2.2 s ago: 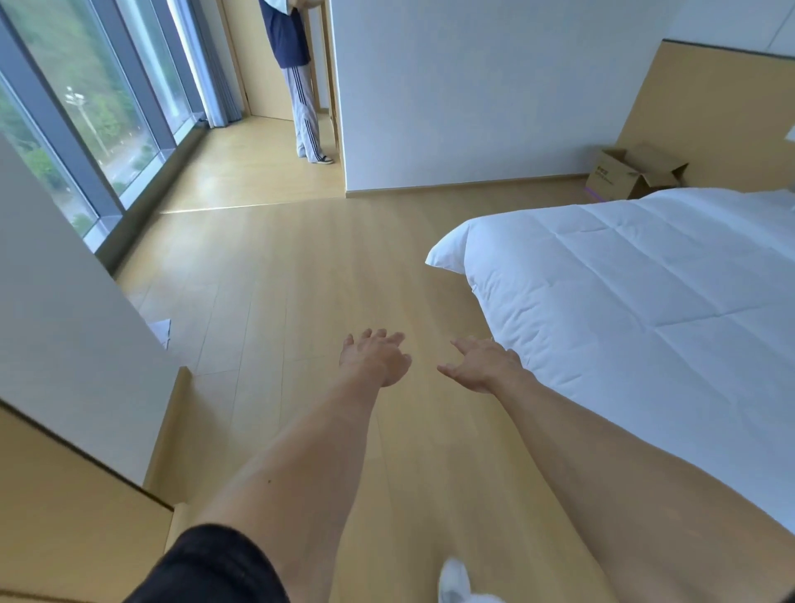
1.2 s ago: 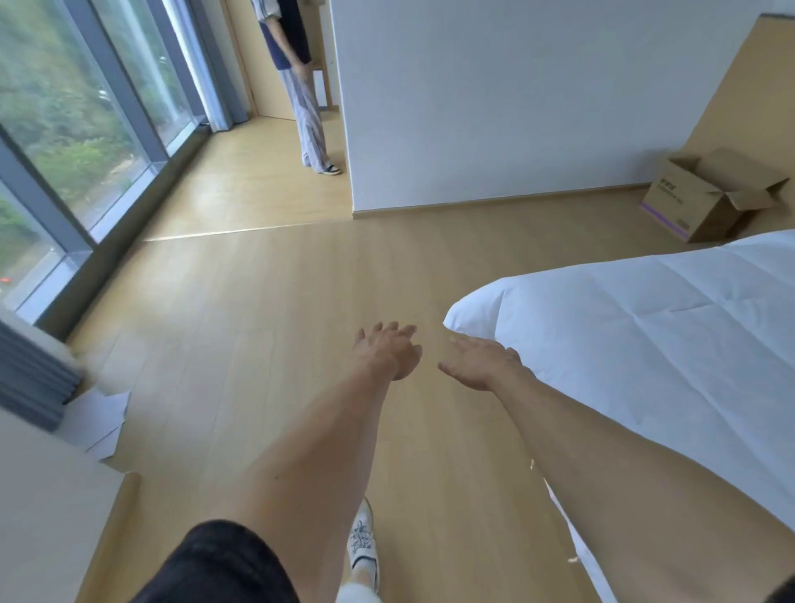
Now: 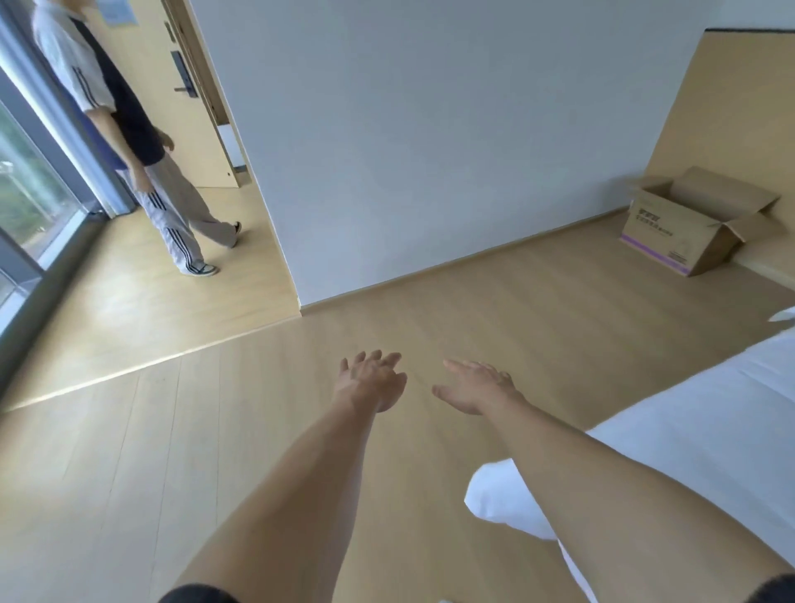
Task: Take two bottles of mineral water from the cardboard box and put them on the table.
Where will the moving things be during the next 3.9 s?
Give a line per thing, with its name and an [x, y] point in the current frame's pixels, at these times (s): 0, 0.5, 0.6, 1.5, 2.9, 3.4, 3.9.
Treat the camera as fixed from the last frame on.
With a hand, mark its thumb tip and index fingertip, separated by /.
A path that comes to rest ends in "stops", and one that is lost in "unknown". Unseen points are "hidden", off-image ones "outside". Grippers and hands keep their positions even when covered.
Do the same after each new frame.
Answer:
left hand: [400, 371]/[396, 352] [452, 277]/[452, 270] [465, 265]/[467, 259] [516, 190]/[523, 188] [642, 140]/[652, 142] [680, 127]/[684, 131] [706, 133]/[710, 137]
right hand: [434, 386]/[447, 363] [479, 292]/[493, 282] [490, 279]/[505, 272] [529, 202]/[546, 203] [652, 141]/[669, 145] [693, 134]/[706, 139] [721, 137]/[733, 143]

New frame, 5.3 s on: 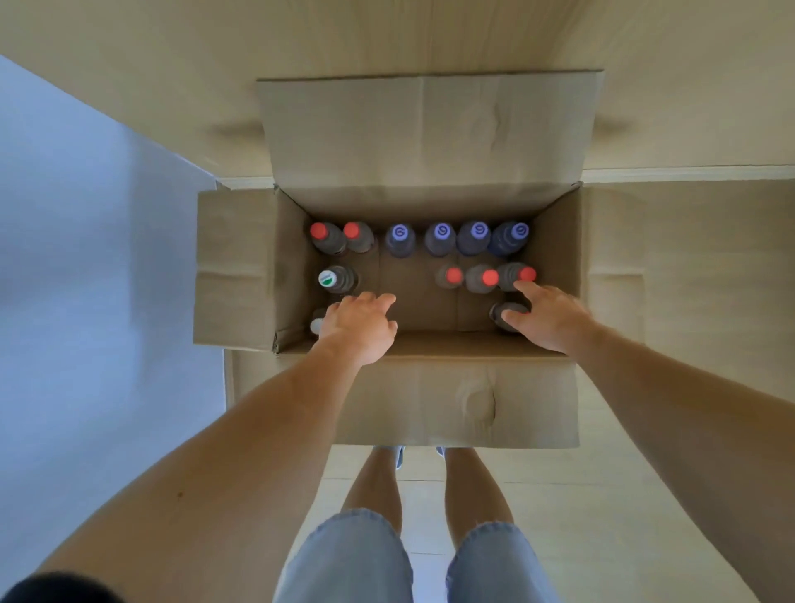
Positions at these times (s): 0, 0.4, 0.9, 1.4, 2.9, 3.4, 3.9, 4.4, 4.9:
red-capped water bottle: [481, 279] [481, 279] [481, 279] [438, 305] [409, 279] [407, 204] [355, 84] outside hidden
red-capped water bottle: [515, 276] [515, 276] [515, 276] [503, 273] [487, 276] [481, 231] [499, 132] [619, 6] hidden
left hand: [391, 317]/[389, 293] [432, 300]/[431, 274] [490, 281]/[492, 271] [432, 313]/[436, 303] [412, 298]/[409, 271] [437, 170]/[434, 172] [379, 30]/[428, 70] unknown
right hand: [500, 309]/[515, 280] [512, 306]/[526, 274] [519, 305]/[531, 265] [506, 290]/[516, 258] [489, 292]/[490, 259] [499, 209]/[482, 189] [452, 24]/[454, 74] unknown

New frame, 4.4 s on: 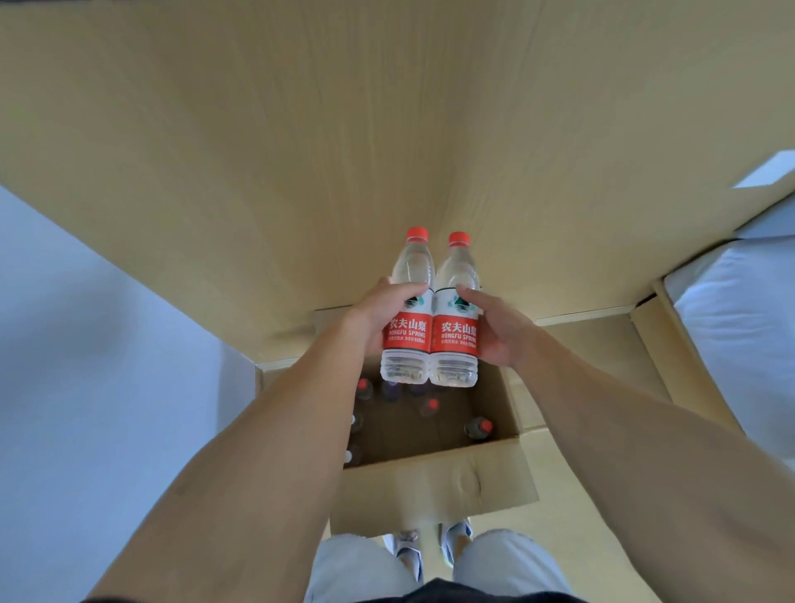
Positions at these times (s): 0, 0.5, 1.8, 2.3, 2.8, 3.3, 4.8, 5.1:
red-capped water bottle: [409, 310] [567, 347] hidden hidden hidden hidden hidden hidden
red-capped water bottle: [456, 313] [619, 363] hidden hidden hidden hidden hidden hidden
left hand: [433, 290]/[415, 289] [585, 337]/[570, 326] unknown
right hand: [449, 290]/[438, 302] [613, 343]/[588, 347] unknown

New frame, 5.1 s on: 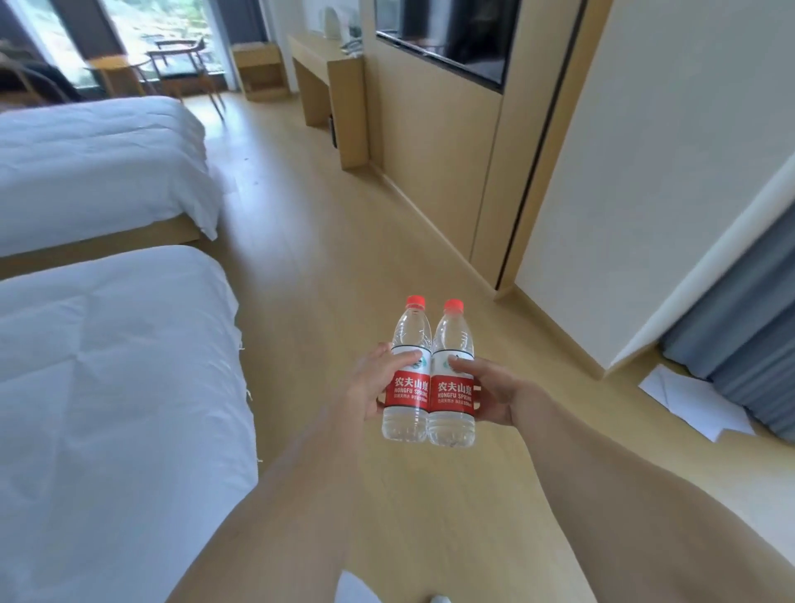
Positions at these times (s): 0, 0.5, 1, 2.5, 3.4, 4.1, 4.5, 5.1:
red-capped water bottle: [409, 372] [356, 281] [316, 218] [271, 114] [259, 85] [262, 69] [257, 57] [261, 49]
red-capped water bottle: [452, 375] [388, 278] [344, 217] [288, 113] [274, 85] [274, 69] [269, 59] [271, 50]
left hand: [424, 358]/[401, 350] [364, 269]/[356, 271] [322, 208]/[318, 212] [274, 105]/[270, 113] [262, 77]/[259, 85] [264, 63]/[262, 68] [259, 50]/[259, 57] [263, 43]/[261, 49]
right hand: [442, 364]/[442, 369] [379, 271]/[382, 276] [334, 210]/[340, 218] [281, 107]/[286, 113] [268, 79]/[271, 86] [269, 63]/[274, 69] [265, 53]/[269, 59] [268, 45]/[271, 51]

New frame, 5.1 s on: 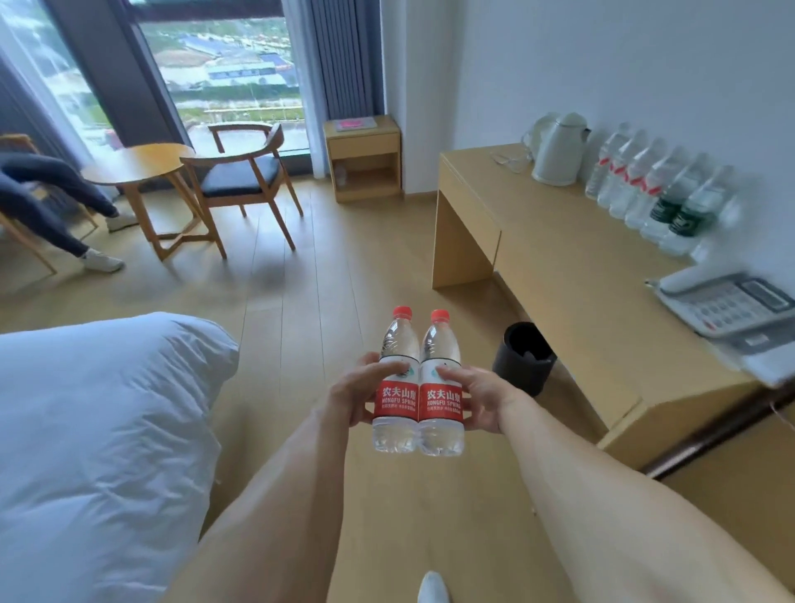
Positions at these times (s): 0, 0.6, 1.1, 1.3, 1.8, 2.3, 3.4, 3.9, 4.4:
red-capped water bottle: [397, 383] [430, 269] [460, 201] [483, 192] [537, 178] [574, 184] [590, 181] stops
red-capped water bottle: [441, 385] [460, 264] [480, 202] [500, 193] [556, 172] [591, 180] [590, 175] [591, 174] [605, 172]
left hand: [412, 370]/[397, 364] [438, 251]/[430, 247] [458, 181]/[458, 175] [478, 175]/[482, 164] [533, 164]/[542, 152] [559, 170]/[577, 156] [581, 161]/[596, 145] stops
right hand: [431, 373]/[434, 375] [455, 253]/[458, 255] [470, 192]/[481, 193] [491, 183]/[504, 183] [546, 171]/[559, 158] [574, 175]/[604, 171] [583, 170]/[610, 159] [587, 168]/[609, 158] [602, 167]/[621, 159]

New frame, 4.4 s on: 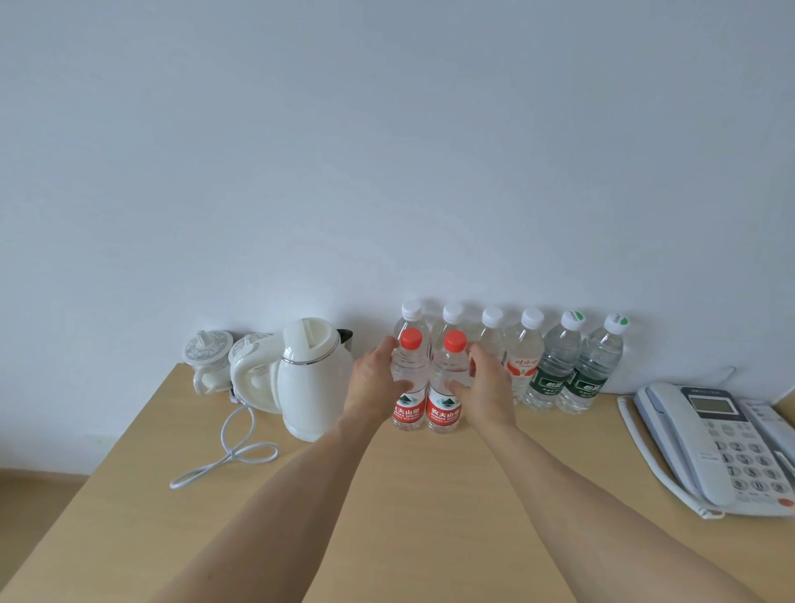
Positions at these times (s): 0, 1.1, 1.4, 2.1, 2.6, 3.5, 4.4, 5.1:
left hand: [408, 387]/[400, 355] [417, 375]/[399, 345] [423, 347]/[405, 319] [616, 342]/[598, 324] outside unknown
right hand: [449, 385]/[462, 358] [443, 380]/[462, 354] [460, 381]/[471, 349] [652, 408]/[671, 397] outside unknown

